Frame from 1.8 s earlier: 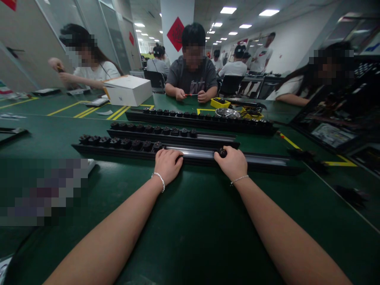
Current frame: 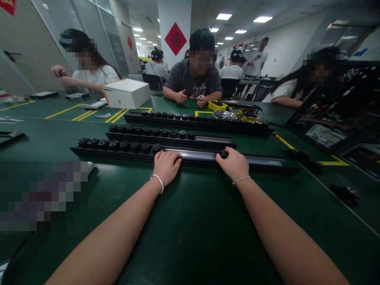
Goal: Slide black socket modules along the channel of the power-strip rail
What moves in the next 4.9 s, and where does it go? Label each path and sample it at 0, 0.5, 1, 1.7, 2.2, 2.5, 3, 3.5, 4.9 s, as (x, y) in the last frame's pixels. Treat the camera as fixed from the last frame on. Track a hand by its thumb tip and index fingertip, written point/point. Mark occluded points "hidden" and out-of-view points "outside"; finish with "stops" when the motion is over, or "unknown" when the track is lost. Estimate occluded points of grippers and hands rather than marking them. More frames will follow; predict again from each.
black socket module: (224, 154) (227, 154) (229, 155) (230, 154) (231, 155) (232, 154) (234, 154) (237, 154) (243, 156)
right hand: (219, 154)/(222, 155) (221, 155)/(225, 156) (223, 155)/(226, 156) (225, 155)/(227, 157) (226, 155)/(228, 158) (227, 155)/(229, 155) (230, 155)/(232, 155) (232, 155)/(235, 155) (237, 156)/(239, 155)

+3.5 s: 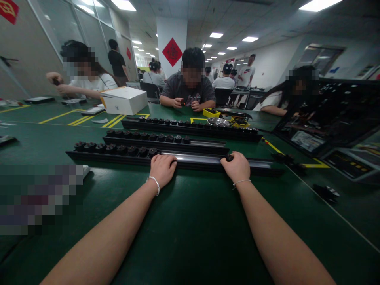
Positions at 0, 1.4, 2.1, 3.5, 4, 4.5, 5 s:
black socket module: (229, 158) (235, 159) (237, 160) (241, 160) (243, 160) (245, 160) (246, 160)
right hand: (225, 158)/(228, 159) (229, 159)/(231, 159) (232, 159)/(233, 161) (235, 159)/(237, 162) (238, 159)/(239, 162) stops

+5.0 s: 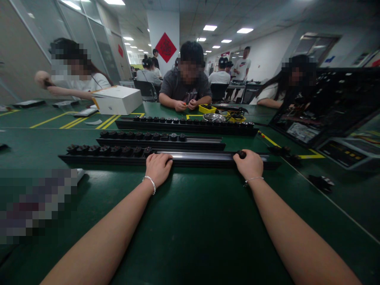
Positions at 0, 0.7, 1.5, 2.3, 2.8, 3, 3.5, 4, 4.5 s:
black socket module: (242, 154) (243, 154) (244, 154) (247, 155) (249, 155) (250, 155) (252, 155) (256, 155) (258, 155)
right hand: (237, 154)/(238, 158) (237, 154)/(239, 157) (238, 154)/(239, 156) (241, 154)/(243, 154) (243, 154)/(245, 154) (244, 154)/(246, 155) (247, 155)/(248, 155) (250, 155)/(251, 155) (251, 155)/(254, 154)

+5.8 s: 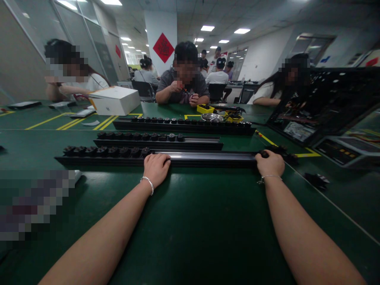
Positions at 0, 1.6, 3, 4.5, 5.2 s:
black socket module: (265, 154) (278, 155) (297, 157) hidden hidden
left hand: (169, 161)/(170, 160) (169, 161)/(170, 160) (169, 160)/(170, 159) (160, 157)/(152, 147) (160, 156)/(153, 147)
right hand: (258, 154)/(261, 152) (270, 155)/(277, 152) (290, 154)/(294, 152) (228, 159)/(231, 161) (227, 160)/(230, 163)

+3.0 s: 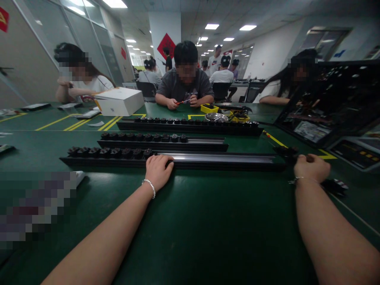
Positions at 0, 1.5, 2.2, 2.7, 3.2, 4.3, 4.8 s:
black socket module: (148, 153) (153, 153) (154, 153) (155, 154) stops
left hand: (172, 162)/(173, 161) (162, 158)/(154, 148) (162, 158)/(156, 148) (162, 157)/(156, 148) (162, 158)/(159, 148) (163, 158)/(154, 148) (161, 158)/(154, 149)
right hand: (302, 157)/(307, 154) (233, 161)/(236, 163) (232, 163)/(236, 165) (230, 165)/(236, 164) stops

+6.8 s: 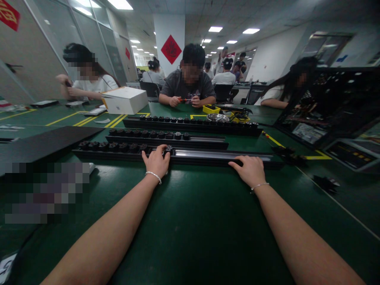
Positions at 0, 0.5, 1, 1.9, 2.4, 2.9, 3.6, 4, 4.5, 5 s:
black socket module: (168, 149) (168, 149) (171, 150) (174, 150) (176, 149) (178, 150) (179, 150) stops
left hand: (168, 153)/(167, 147) (169, 153)/(164, 150) (169, 153)/(167, 151) (171, 154)/(170, 152) (172, 154)/(172, 152) (173, 155)/(173, 151) (175, 159)/(174, 153) stops
right hand: (229, 161)/(234, 160) (229, 161)/(233, 159) (228, 162)/(232, 153) (228, 162)/(232, 152) (228, 162)/(232, 153) (228, 162)/(231, 154) (228, 162)/(231, 154) (229, 162)/(231, 155) (229, 162)/(231, 159) (229, 162)/(232, 161)

